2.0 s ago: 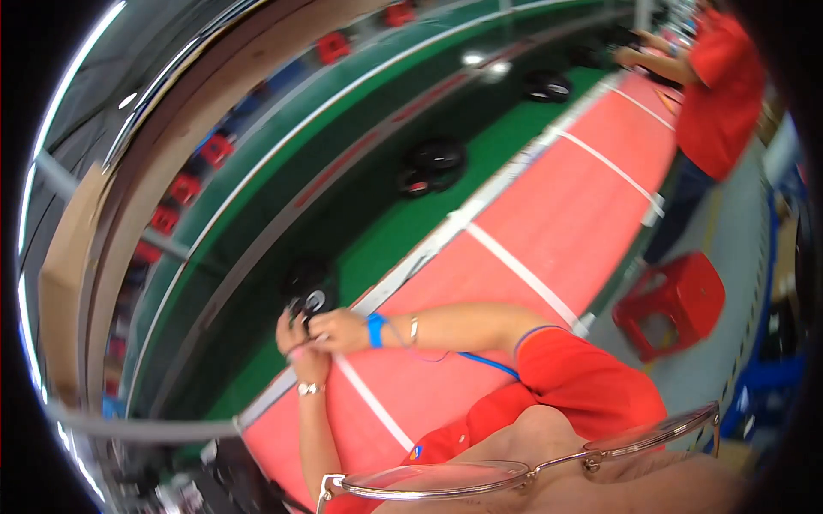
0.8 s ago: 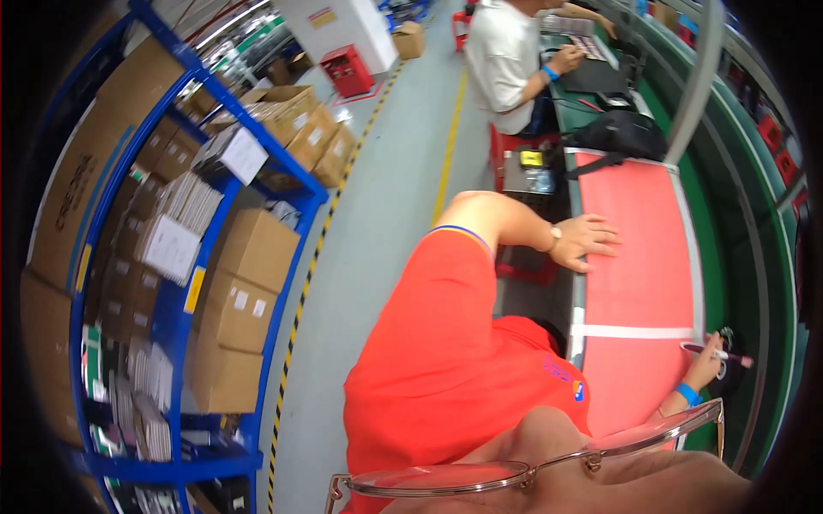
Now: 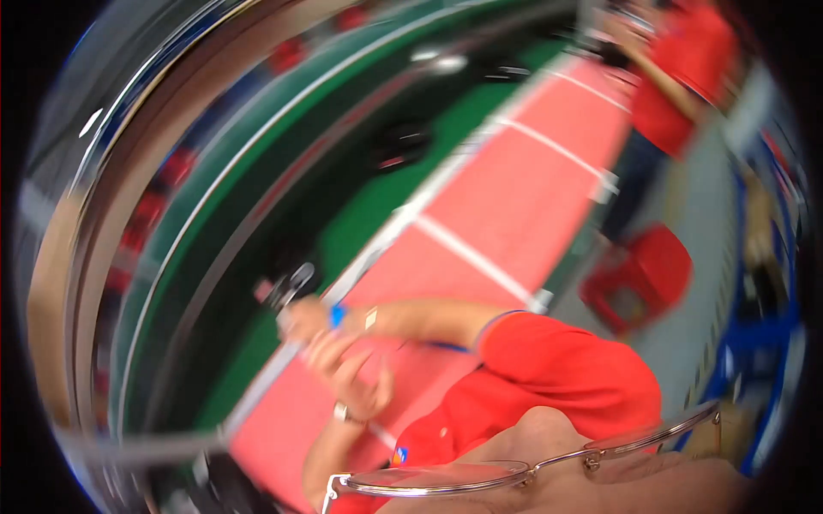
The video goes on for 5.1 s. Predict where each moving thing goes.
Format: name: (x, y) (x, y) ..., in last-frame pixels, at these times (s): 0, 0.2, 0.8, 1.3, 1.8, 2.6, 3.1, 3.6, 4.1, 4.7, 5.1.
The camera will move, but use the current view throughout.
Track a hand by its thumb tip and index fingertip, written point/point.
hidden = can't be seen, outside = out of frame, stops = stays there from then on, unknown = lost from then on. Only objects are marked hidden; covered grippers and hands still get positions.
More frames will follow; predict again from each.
maroon and white toothbrush: (280, 306) (272, 311) (301, 329) (282, 315) (293, 314) (303, 318) stops
left hand: (386, 356)/(368, 350) (385, 420)/(365, 416) (249, 350)/(246, 342) (358, 369)/(333, 291) (179, 432)/(204, 461) (170, 371)/(178, 376) (190, 361)/(198, 350) (352, 375)/(326, 371) (389, 375)/(363, 343) (352, 386)/(357, 392) (348, 388)/(351, 388)
right hand: (287, 337)/(295, 331) (288, 339)/(294, 330) (289, 333)/(300, 325) (308, 320)/(321, 315) (297, 332)/(307, 329) stops

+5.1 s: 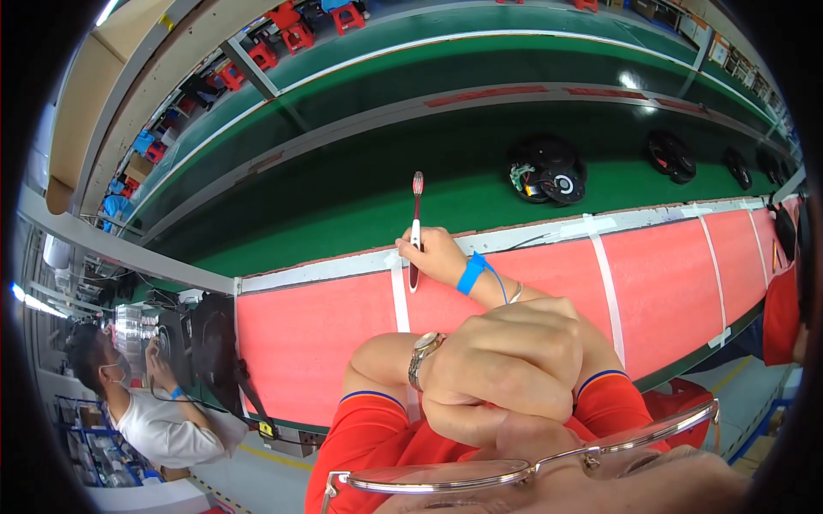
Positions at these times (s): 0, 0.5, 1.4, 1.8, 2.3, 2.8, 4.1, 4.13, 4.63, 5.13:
left hand: (556, 425)/(547, 420) (558, 361)/(577, 379) (562, 393)/(571, 390) (568, 441)/(579, 429) (545, 385)/(571, 391) (542, 420)/(543, 402) (566, 210)/(565, 207) (567, 213)/(564, 208) (574, 224)/(560, 216) (573, 222)/(564, 217)

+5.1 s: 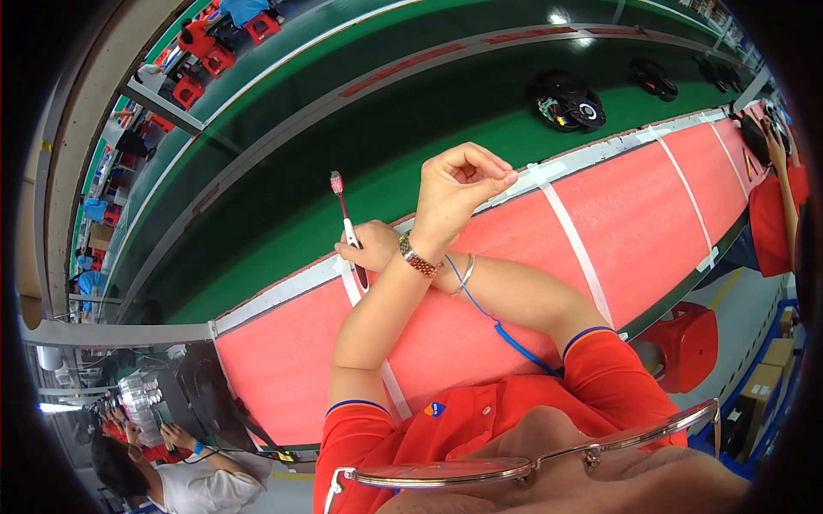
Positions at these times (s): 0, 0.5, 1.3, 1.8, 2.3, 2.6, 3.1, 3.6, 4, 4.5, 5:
maroon and white toothbrush: (348, 230) (401, 129) (641, 347) (656, 370) (683, 288) (386, 155) (380, 243) (385, 263) (389, 266) (382, 247) (383, 203)
left hand: (510, 181)/(498, 178) (458, 222)/(469, 237) (418, 234)/(384, 249) (419, 232)/(385, 245) (413, 234)/(380, 249) (382, 230)/(353, 249) (358, 231)/(337, 244) (370, 235)/(347, 241) (363, 238)/(339, 248) (361, 233)/(343, 244) (368, 246)/(352, 255)
right hand: (338, 248)/(357, 254) (387, 140)/(379, 140) (735, 386)/(722, 376) (743, 411)/(739, 406) (757, 340)/(747, 334) (388, 198)/(381, 192) (392, 233)/(366, 225) (391, 234)/(386, 234) (394, 230)/(382, 228) (395, 237)/(368, 231) (374, 212)/(378, 200)

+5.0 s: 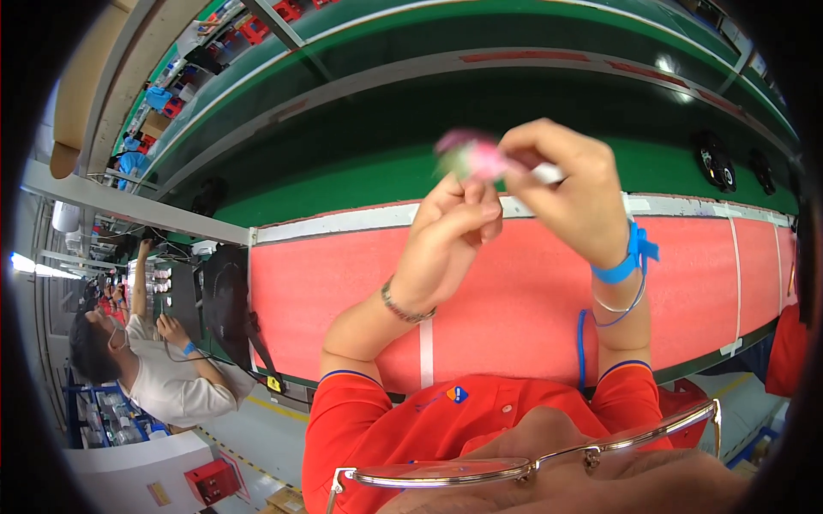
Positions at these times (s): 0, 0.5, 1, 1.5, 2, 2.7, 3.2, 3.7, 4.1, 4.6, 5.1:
maroon and white toothbrush: (514, 167) (598, 135) (611, 158) (654, 309) (650, 336) (665, 302) (648, 272) (647, 270) (650, 272) (631, 149) (615, 149)
left hand: (484, 201)/(465, 202) (293, 453)/(253, 402) (271, 435)/(223, 360) (306, 493)/(242, 405) (292, 461)/(237, 373) (282, 421)/(232, 325) (434, 355)/(540, 333) (489, 431)/(551, 427) (504, 410)/(520, 420) (515, 358)/(508, 345) (512, 192)/(529, 230)
right hand: (502, 172)/(511, 162) (543, 102)/(548, 150) (605, 94)/(593, 160) (745, 395)/(707, 375) (747, 405)/(696, 391) (761, 347)/(720, 356) (752, 283)/(712, 326) (754, 283)/(707, 325) (744, 269)/(695, 327) (647, 97)/(649, 157) (620, 93)/(618, 159)

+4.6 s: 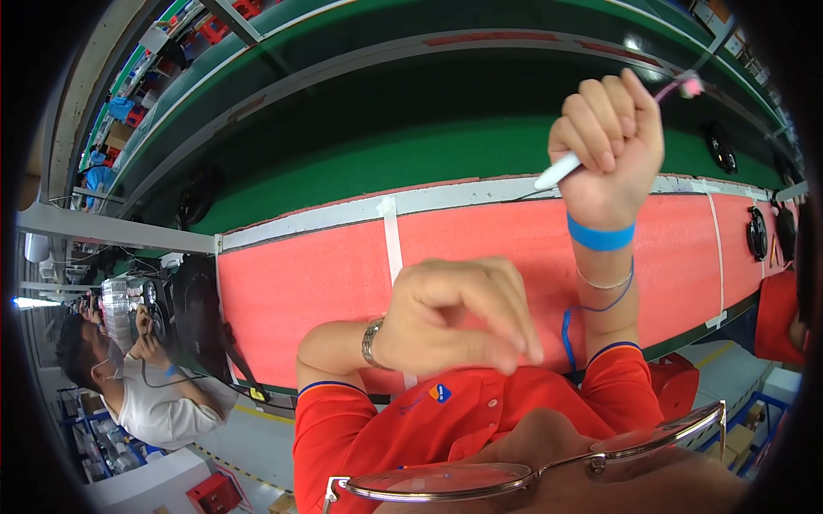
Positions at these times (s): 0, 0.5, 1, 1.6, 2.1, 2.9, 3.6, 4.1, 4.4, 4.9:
maroon and white toothbrush: (617, 128) (600, 130) (587, 128) (584, 124) (580, 124) (575, 122) (571, 128) (566, 131) (562, 128) (484, 135)
black headphones with open earcup: (195, 197) (195, 197) (195, 197) (195, 197) (195, 197) (195, 197) (195, 197) (195, 197) (228, 181) (264, 157)
left hand: (511, 362)/(502, 348) (489, 178)/(509, 218) (496, 192)/(511, 219) (510, 426)/(514, 419) (497, 434)/(483, 433) (452, 488)/(567, 403) (428, 486)/(484, 450) (175, 298)/(212, 292) (284, 148)/(251, 153) (299, 150)/(284, 149)
right hand: (634, 75)/(637, 138) (604, 72)/(604, 140) (582, 72)/(588, 141) (580, 67)/(594, 131) (575, 67)/(589, 133) (568, 67)/(582, 138) (561, 76)/(565, 160) (564, 79)/(568, 149) (555, 78)/(563, 140) (453, 116)/(464, 152)

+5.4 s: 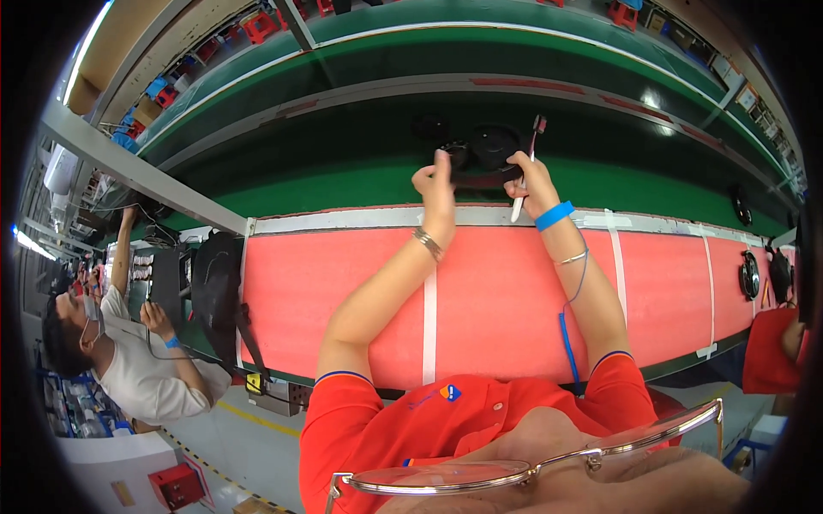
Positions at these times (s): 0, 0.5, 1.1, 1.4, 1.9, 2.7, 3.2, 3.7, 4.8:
maroon and white toothbrush: (527, 167) (587, 235) (578, 291) (566, 310) (545, 324) (539, 324) (619, 270) (618, 212) (558, 187)
black headphones with open earcup: (481, 154) (528, 244) (541, 288) (543, 286) (542, 287) (544, 286) (545, 283) (541, 215) (501, 155)
left hand: (438, 153)/(448, 161) (465, 173)/(474, 169) (508, 374)/(530, 365) (507, 372)/(535, 364) (504, 375)/(536, 364) (502, 376)/(537, 365) (502, 374)/(536, 365) (489, 264)/(517, 263) (478, 209)/(486, 171)
right hand: (512, 157)/(512, 160) (577, 244)/(570, 241) (583, 310)/(574, 280) (579, 329)/(563, 296) (561, 348)/(543, 312) (557, 346)/(542, 310) (607, 278)/(610, 255) (587, 229)/(587, 214) (540, 173)/(534, 171)

